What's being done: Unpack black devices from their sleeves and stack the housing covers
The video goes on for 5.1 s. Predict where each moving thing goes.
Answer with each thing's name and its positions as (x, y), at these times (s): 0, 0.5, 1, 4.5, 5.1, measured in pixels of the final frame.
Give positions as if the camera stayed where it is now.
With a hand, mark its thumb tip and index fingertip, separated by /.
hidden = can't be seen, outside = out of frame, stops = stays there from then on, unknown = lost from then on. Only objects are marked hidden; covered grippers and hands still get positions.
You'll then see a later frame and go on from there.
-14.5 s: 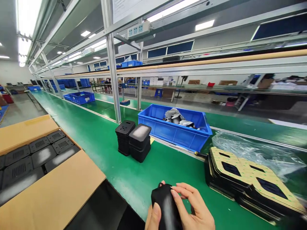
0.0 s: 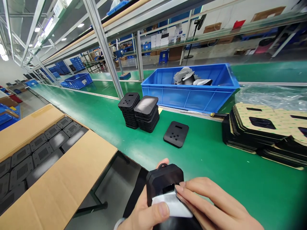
black device with hanging loop: (168, 199) (168, 201) (170, 202) (161, 175) (163, 184)
black and white protective film sleeve: (173, 208) (173, 211) (175, 210) (167, 177) (163, 184)
right hand: (192, 201)/(180, 195) (190, 201)/(181, 199) (191, 195)/(186, 195) (176, 188)/(170, 173) (177, 186)/(164, 184)

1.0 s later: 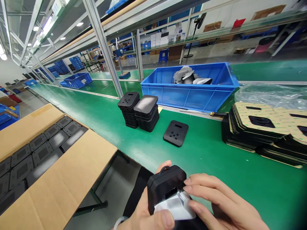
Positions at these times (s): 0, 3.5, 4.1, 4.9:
black device with hanging loop: (170, 201) (161, 174) (163, 182) (157, 167)
black and white protective film sleeve: (175, 208) (166, 175) (163, 183) (164, 161)
left hand: (168, 222)/(169, 167) (149, 166)/(157, 147) (152, 158)/(168, 154) (152, 158)/(153, 145)
right hand: (191, 193)/(186, 193) (175, 187)/(170, 171) (177, 185)/(164, 183) (159, 169)/(165, 183)

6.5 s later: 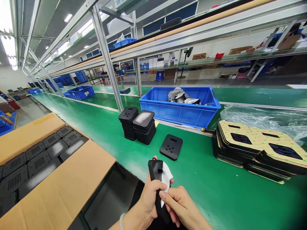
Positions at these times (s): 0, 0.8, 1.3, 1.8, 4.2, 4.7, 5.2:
black device with hanging loop: (159, 188) (161, 191) (156, 183) (163, 193) (170, 215) (168, 200) (172, 198)
black and white protective film sleeve: (166, 184) (171, 194) (162, 185) (173, 205) hidden hidden hidden
left hand: (166, 185)/(167, 173) (164, 189)/(174, 180) (161, 182)/(162, 168) (161, 187)/(177, 188) (164, 215)/(190, 210) (163, 194)/(178, 178) (168, 203)/(184, 190)
right hand: (160, 191)/(170, 211) (173, 191)/(183, 218) (159, 204)/(172, 216) (175, 202)/(186, 221) unknown

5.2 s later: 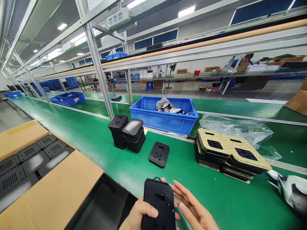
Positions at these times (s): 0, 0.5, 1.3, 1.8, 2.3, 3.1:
left hand: (155, 213)/(170, 197) (158, 221)/(168, 194) (159, 226)/(163, 187) (157, 226)/(161, 186) (153, 222)/(161, 188) (152, 217)/(161, 186)

